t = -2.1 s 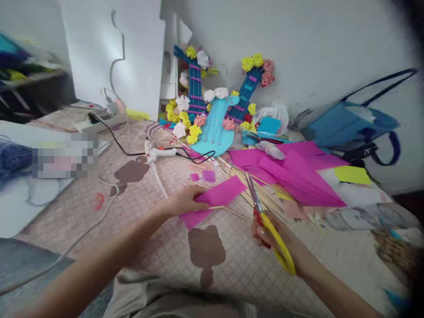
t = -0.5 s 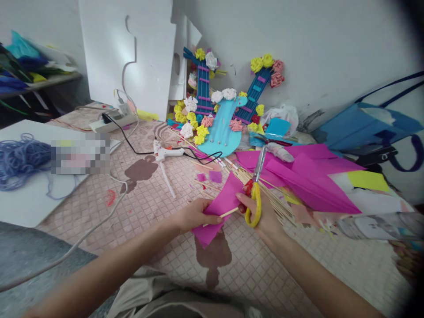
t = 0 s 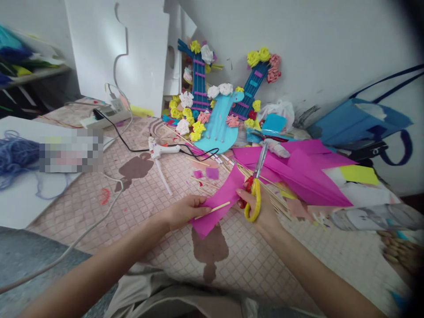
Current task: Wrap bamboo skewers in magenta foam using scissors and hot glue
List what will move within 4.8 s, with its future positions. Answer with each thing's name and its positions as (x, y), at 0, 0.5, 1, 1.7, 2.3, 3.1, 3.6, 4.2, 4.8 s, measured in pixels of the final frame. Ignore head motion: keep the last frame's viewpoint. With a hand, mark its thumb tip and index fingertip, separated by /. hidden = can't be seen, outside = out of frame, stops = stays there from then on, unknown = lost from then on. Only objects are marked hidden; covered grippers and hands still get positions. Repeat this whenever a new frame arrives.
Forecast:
yellow and red scissors: (255, 184) (255, 187) (248, 189) (252, 190) (245, 190) (240, 192) (242, 190) (268, 228) (261, 226)
magenta foam strip: (218, 203) (219, 201) (218, 207) (221, 206) (221, 209) (219, 209) (219, 210) (208, 202) (207, 205)
short bamboo skewer piece: (213, 210) (213, 209) (216, 214) (215, 216) (214, 223) (214, 219) (215, 217) (201, 207) (202, 210)
left hand: (218, 213)/(220, 213) (218, 211)/(221, 208) (226, 218)/(226, 216) (228, 209)/(230, 213) (232, 217)/(232, 216) (229, 202)/(230, 213) (230, 207)/(231, 214) (213, 198)/(217, 203) (212, 202)/(217, 205)
right hand: (236, 189)/(246, 190) (237, 190)/(244, 191) (229, 195)/(239, 193) (233, 194)/(242, 194) (229, 194)/(238, 192) (224, 198)/(234, 192) (227, 193)/(237, 191) (265, 234)/(258, 240) (257, 231)/(251, 240)

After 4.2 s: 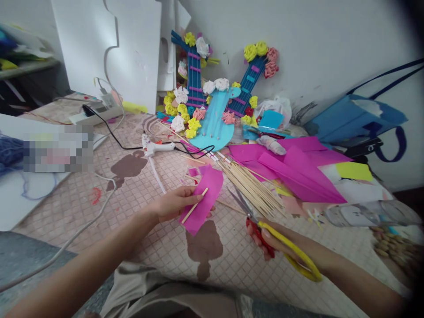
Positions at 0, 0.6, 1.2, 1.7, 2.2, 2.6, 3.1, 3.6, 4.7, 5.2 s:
yellow and red scissors: (262, 226) (256, 224) (253, 220) (251, 218) (251, 217) (251, 217) (253, 217) (249, 217) stops
magenta foam strip: (202, 201) (201, 204) (203, 208) (204, 209) (204, 208) (204, 208) (203, 210) (204, 211) (203, 211) (201, 215)
left hand: (207, 197)/(211, 201) (206, 201)/(211, 203) (208, 206)/(215, 204) (208, 205)/(215, 202) (208, 204)/(215, 202) (208, 203)/(215, 202) (209, 205)/(214, 207) stops
right hand: (259, 233)/(252, 238) (250, 230)/(246, 238) (247, 226)/(246, 233) (245, 225)/(247, 233) (243, 226)/(254, 233) (246, 226)/(254, 231) (248, 223)/(250, 232) (242, 218)/(245, 232) stops

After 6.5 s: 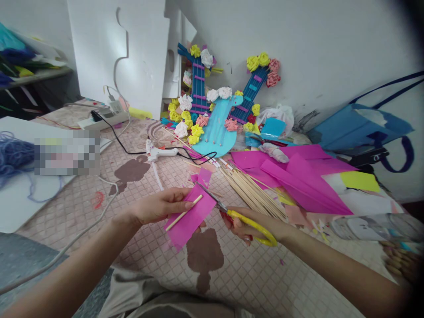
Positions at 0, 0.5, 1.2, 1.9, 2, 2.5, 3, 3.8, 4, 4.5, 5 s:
yellow and red scissors: (233, 215) (233, 215) (230, 211) (233, 197) (223, 197) (214, 188) (194, 194) (238, 181) (247, 185) (255, 188) (255, 188)
magenta foam strip: (191, 217) (190, 217) (188, 213) (182, 220) (182, 222) (188, 216) (188, 223) (191, 216) (191, 214) (184, 214) (195, 212)
short bamboo skewer piece: (184, 213) (182, 213) (181, 210) (177, 221) (177, 227) (186, 218) (185, 223) (186, 212) (186, 212) (179, 211) (191, 210)
magenta foam rectangle offcut: hidden hidden hidden (201, 228) (201, 228) (197, 228) (187, 199) (211, 199) (211, 199) (210, 197) (236, 188)
left hand: (198, 208)/(203, 211) (197, 208)/(202, 211) (196, 205)/(193, 208) (191, 217)/(176, 222) (193, 220)/(178, 226) (197, 213)/(185, 218) (191, 223)/(185, 229) (197, 208)/(189, 215) (199, 208)/(190, 213) (194, 206)/(183, 211) (206, 207)/(194, 211)
right hand: (230, 227)/(234, 231) (233, 223)/(234, 231) (225, 220)/(228, 225) (232, 202)/(236, 195) (224, 203)/(228, 193) (222, 194)/(221, 186) (197, 202)/(201, 193) (242, 188)/(242, 182) (250, 191)/(250, 183) (216, 220)/(205, 209) (243, 204)/(235, 194)

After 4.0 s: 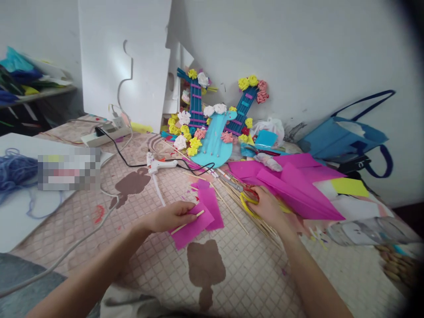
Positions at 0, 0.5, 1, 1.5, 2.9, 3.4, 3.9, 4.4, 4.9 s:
magenta foam strip: (192, 225) (185, 225) (196, 223) (210, 232) stops
short bamboo skewer piece: (187, 223) (181, 222) (193, 221) (207, 227) (216, 232) (212, 238) (215, 241) (214, 243) (209, 242)
magenta foam rectangle offcut: (211, 209) (210, 207) (234, 197) stops
left hand: (200, 218)/(191, 224) (195, 217)/(184, 222) (206, 217)/(195, 221) (215, 226)/(214, 224) (200, 225)/(202, 228) (195, 229)/(198, 231) (202, 237)/(204, 240) (201, 238)/(203, 242) (201, 225)/(204, 223)
right hand: (248, 200)/(248, 192) (216, 230)/(206, 219) (242, 213)/(234, 204) (222, 221)/(223, 211) (234, 232)/(231, 228) (230, 239)/(228, 241) (229, 245)/(226, 244) (224, 250)/(221, 246) (225, 245)/(221, 246)

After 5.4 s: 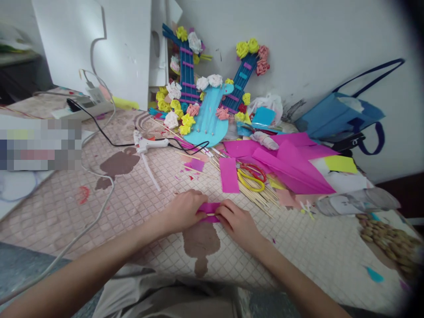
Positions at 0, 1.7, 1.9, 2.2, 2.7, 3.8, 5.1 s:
white hot glue gun: (148, 144) (241, 154) (232, 181) (223, 193) (218, 204) (216, 206) (209, 209)
magenta foam strip: (209, 211) (175, 202) stops
short bamboo skewer piece: (209, 215) (172, 200) (171, 202) (171, 202) (173, 206) (174, 207) (176, 204)
left hand: (204, 211)/(202, 210) (169, 203)/(175, 190) (166, 201)/(169, 184) (166, 199)/(169, 201) (175, 205)/(178, 203) (174, 208)/(185, 197) (177, 204)/(184, 196)
right hand: (219, 216)/(216, 217) (229, 167)/(227, 158) (229, 195)/(230, 194) (224, 206)/(227, 209) (221, 216)/(223, 221) (218, 218)/(216, 216) (212, 220)/(211, 220)

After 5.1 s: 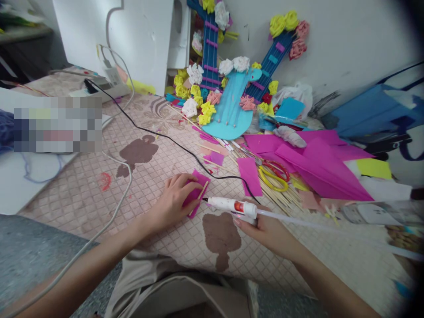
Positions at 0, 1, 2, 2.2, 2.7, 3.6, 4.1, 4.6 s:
white hot glue gun: (233, 207) (224, 215) (232, 185) (230, 190) (224, 208) (231, 189) (240, 180) (244, 178)
right hand: (236, 218)/(235, 217) (229, 223)/(235, 225) (235, 198)/(229, 190) (234, 201)/(229, 195) (229, 220)/(226, 218) (234, 202)/(231, 201) (240, 194)/(249, 209) (243, 192)/(253, 209)

